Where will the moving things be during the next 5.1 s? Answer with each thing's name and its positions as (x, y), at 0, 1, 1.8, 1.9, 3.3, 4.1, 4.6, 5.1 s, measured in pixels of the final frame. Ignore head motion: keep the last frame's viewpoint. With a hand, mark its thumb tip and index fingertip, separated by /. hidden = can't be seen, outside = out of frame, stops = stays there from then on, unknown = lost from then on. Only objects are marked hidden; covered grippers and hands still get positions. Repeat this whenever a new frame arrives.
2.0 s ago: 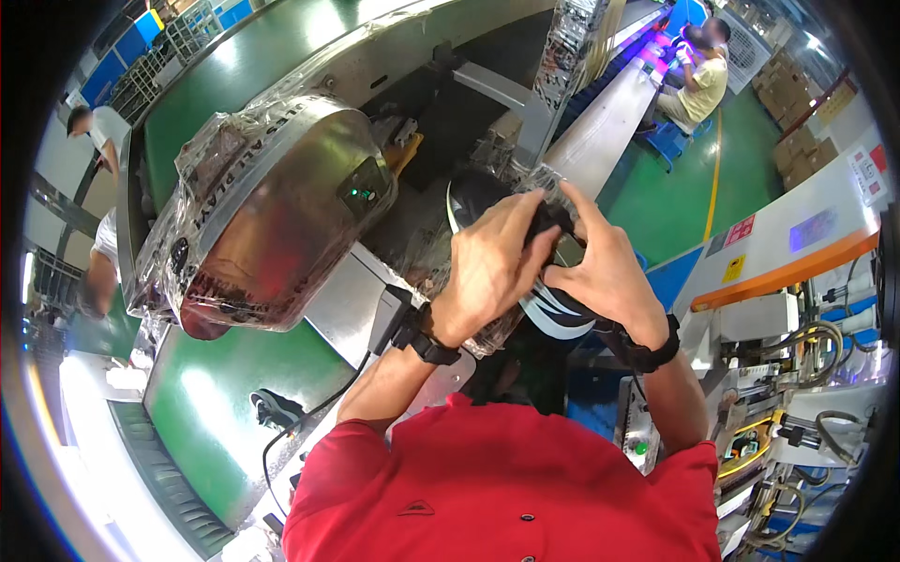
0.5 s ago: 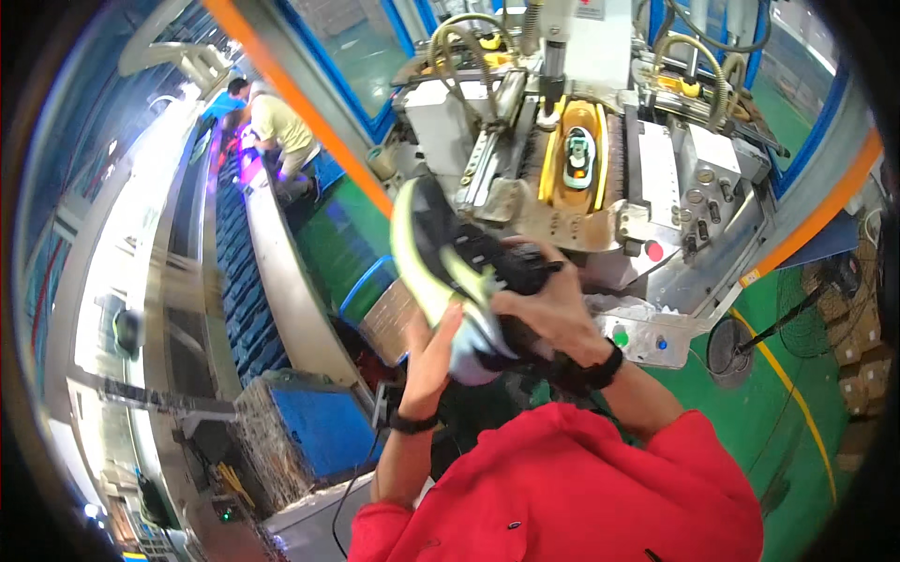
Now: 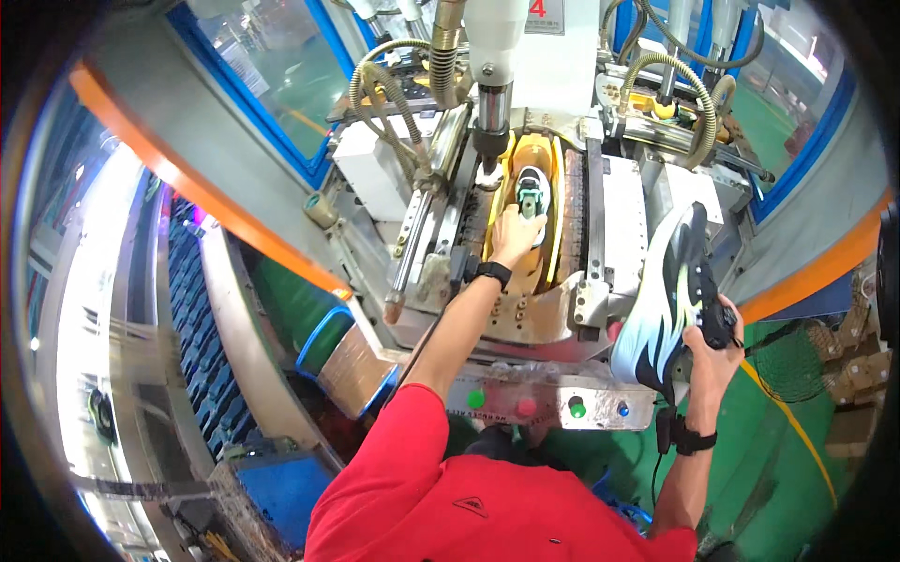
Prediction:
black sneaker with lime and blue sole: (675, 302) (533, 219) (530, 204) (530, 204) (530, 204) hidden hidden hidden
light blue and black sneaker with orange tab: (530, 201) (332, 364) (392, 429) (392, 430) (431, 506) outside outside outside
left hand: (540, 219)/(518, 215) (328, 420)/(326, 408) (365, 464)/(369, 460) (364, 465)/(369, 462) (441, 509)/(440, 501) outside outside outside
right hand: (691, 327)/(714, 295) (532, 189)/(545, 176) (455, 388)/(455, 381) (455, 387)/(455, 380) (447, 502)/(422, 469) unknown

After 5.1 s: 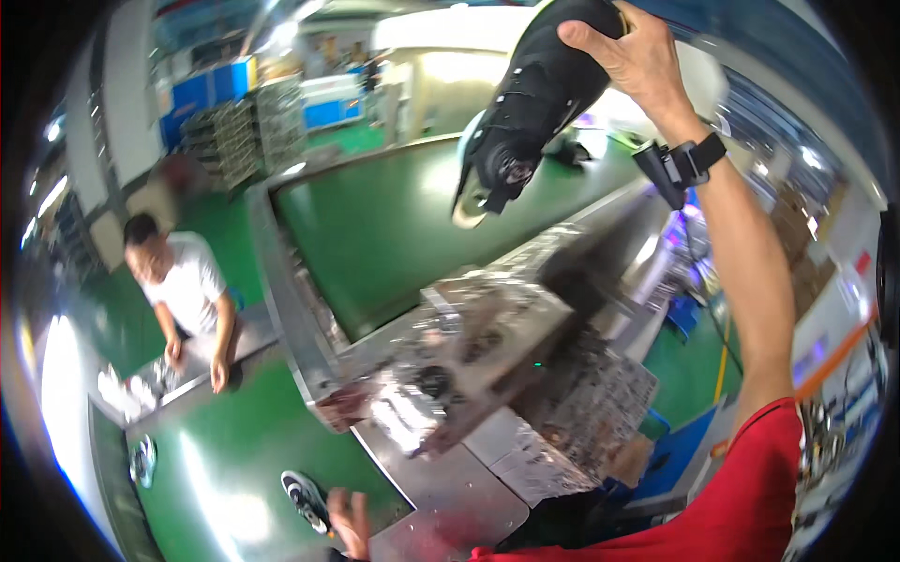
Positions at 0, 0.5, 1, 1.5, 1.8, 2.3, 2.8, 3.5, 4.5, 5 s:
black sneaker with lime and blue sole: (537, 105) (767, 470) outside hidden hidden (752, 544) (763, 534) (763, 534) hidden hidden
light blue and black sneaker with orange tab: hidden (766, 529) (766, 529) (762, 531) (759, 541) (757, 475) (738, 483) (728, 511) (633, 540) (352, 512)
left hand: (362, 498)/(339, 487) (741, 469)/(749, 477) (765, 557)/(760, 552) (759, 539)/(759, 529) (763, 533)/(757, 536) (740, 475)/(735, 471) (716, 480)/(711, 483) (702, 508)/(695, 510) (588, 551)/(582, 550) (349, 520)/(344, 524)
right hand: (555, 29)/(576, 11) (805, 400)/(795, 398) unknown

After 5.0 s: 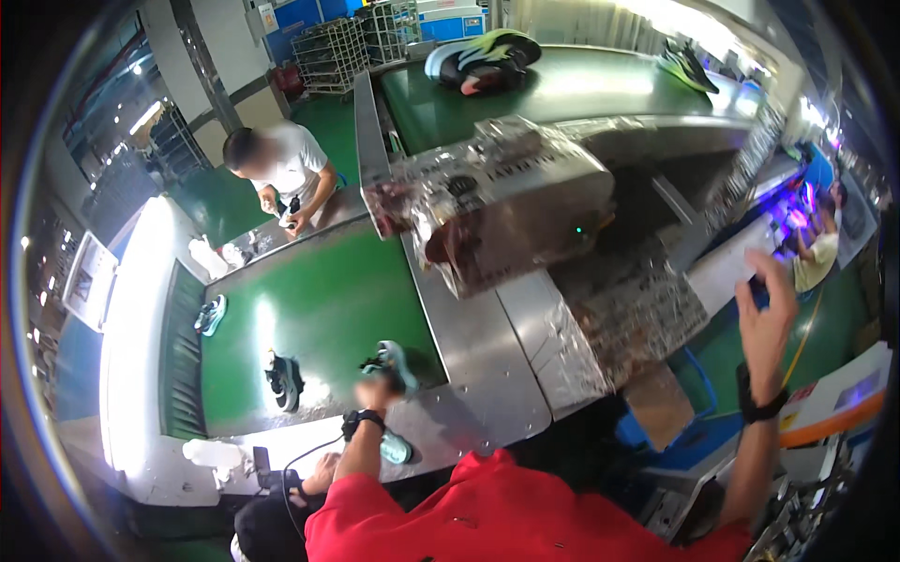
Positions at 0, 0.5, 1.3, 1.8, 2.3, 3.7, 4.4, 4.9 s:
light blue and black sneaker with orange tab: (390, 368) (359, 354) (309, 464) stops
black sneaker with lime and blue sole: (482, 62) (482, 62) (563, 52) (748, 480) outside outside outside outside
black sneaker with lime and blue sole: hidden hidden hidden outside outside outside (722, 517) (694, 540)
left hand: (385, 378)/(380, 382) (365, 372)/(355, 374) (497, 349)/(499, 343) (729, 457)/(727, 497) outside (728, 545)/(725, 542) (710, 496)/(706, 496) (680, 522)/(676, 520)
right hand: (748, 285)/(754, 256) (539, 51)/(525, 14) (600, 50)/(612, 58) (832, 423)/(829, 418) outside unknown

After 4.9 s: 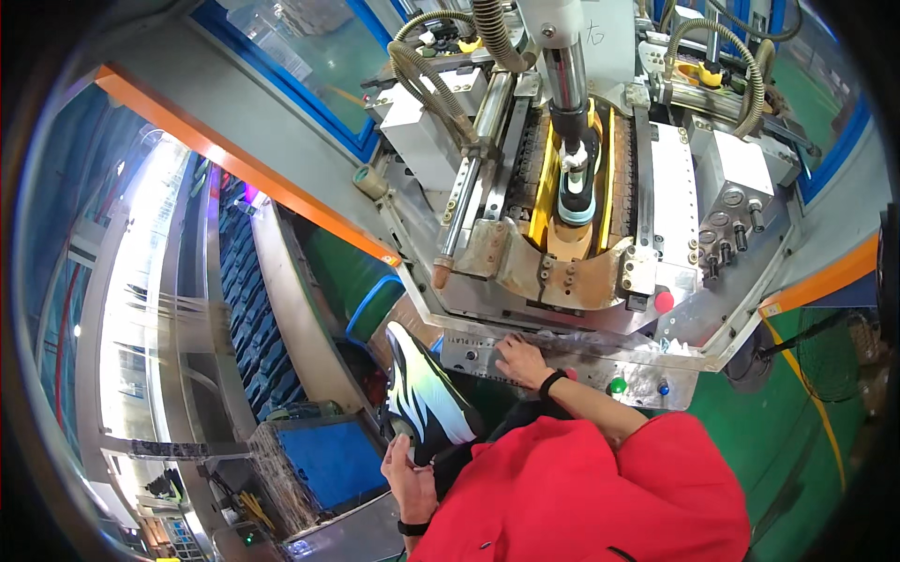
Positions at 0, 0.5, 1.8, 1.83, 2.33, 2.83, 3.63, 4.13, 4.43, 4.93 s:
black sneaker with lime and blue sole: (426, 398) (426, 436) outside outside outside hidden hidden hidden hidden hidden
black sneaker with lime and blue sole: hidden hidden (181, 503) (180, 502) (200, 552) (243, 557) (648, 288) (748, 234) (652, 154) (578, 193)
black sneaker with lime and blue sole: hidden hidden hidden hidden hidden hidden (583, 192) (574, 173) (559, 226) (362, 317)
left hand: (400, 439)/(404, 436) (437, 480)/(427, 471) outside outside outside outside/(264, 519) (563, 257)/(560, 245) (575, 186)/(563, 177) (528, 251)/(532, 251) (350, 376)/(355, 362)
right hand: (501, 363)/(501, 350) (515, 364)/(508, 345) (173, 508)/(160, 492) (172, 512)/(159, 494) (199, 561)/(188, 552) outside (669, 324)/(692, 283) (769, 268)/(790, 241) (663, 144)/(683, 127) (583, 162)/(596, 151)

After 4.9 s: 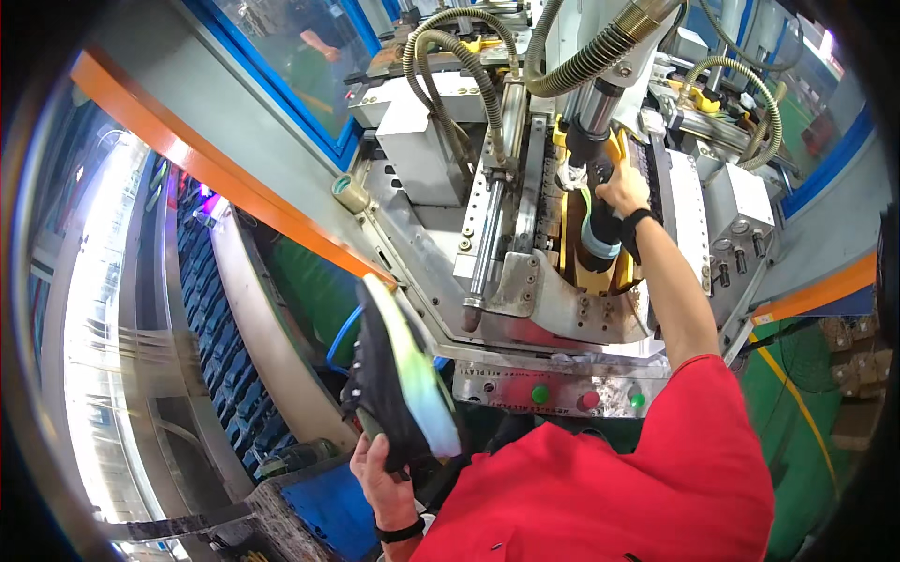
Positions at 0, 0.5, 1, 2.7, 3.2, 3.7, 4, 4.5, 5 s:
black sneaker with lime and blue sole: (600, 218) (595, 219) (600, 199) (600, 199) hidden hidden hidden hidden hidden
black sneaker with lime and blue sole: (401, 377) (394, 394) (433, 435) (496, 505) outside outside outside outside hidden
left hand: (383, 439)/(383, 420) (374, 450)/(376, 442) (399, 469)/(406, 463) (462, 533)/(460, 523) outside outside outside (416, 544)/(421, 539) (491, 387)/(485, 396)
right hand: (605, 185)/(617, 174) (592, 184)/(609, 169) (616, 22)/(612, 0) (512, 387)/(503, 377) (488, 338)/(485, 337) (205, 474)/(202, 469) (254, 406)/(254, 397) (330, 532)/(307, 527) (613, 444)/(612, 436)

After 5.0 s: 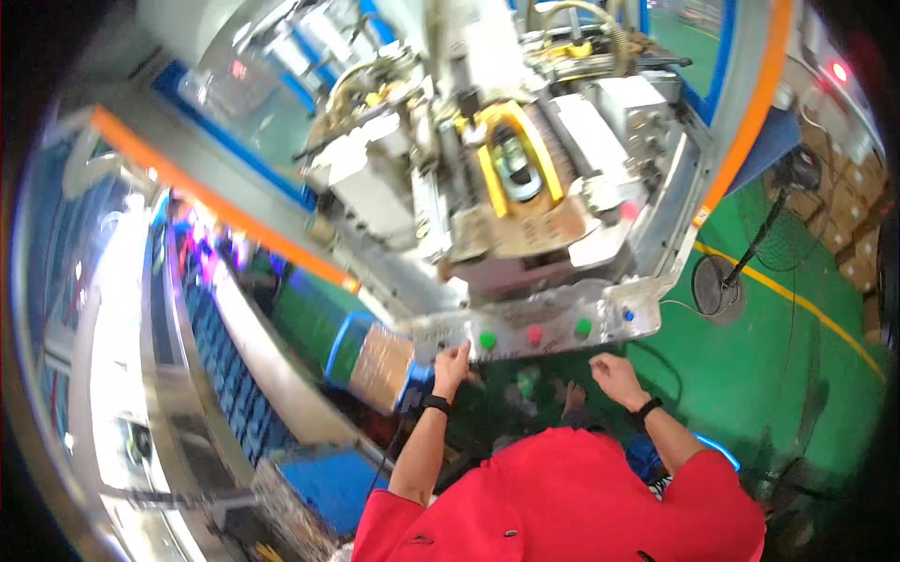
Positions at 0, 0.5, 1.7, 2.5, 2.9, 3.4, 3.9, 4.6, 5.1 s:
black sneaker with lime and blue sole: (156, 524) (156, 524) (156, 524) (156, 524) (156, 524) (173, 527) outside hidden (307, 362)
left hand: (467, 343)/(466, 358) (501, 331)/(484, 337) (503, 342)/(487, 339) (413, 483)/(383, 448) (336, 539)/(318, 543) (344, 539)/(328, 534) (345, 534)/(327, 529) outside (309, 409)/(323, 377)
right hand: (596, 369)/(593, 363) (656, 406)/(656, 402) (662, 403)/(660, 397) (343, 379)/(340, 378) (181, 534)/(167, 523) (177, 544)/(152, 521) outside unknown

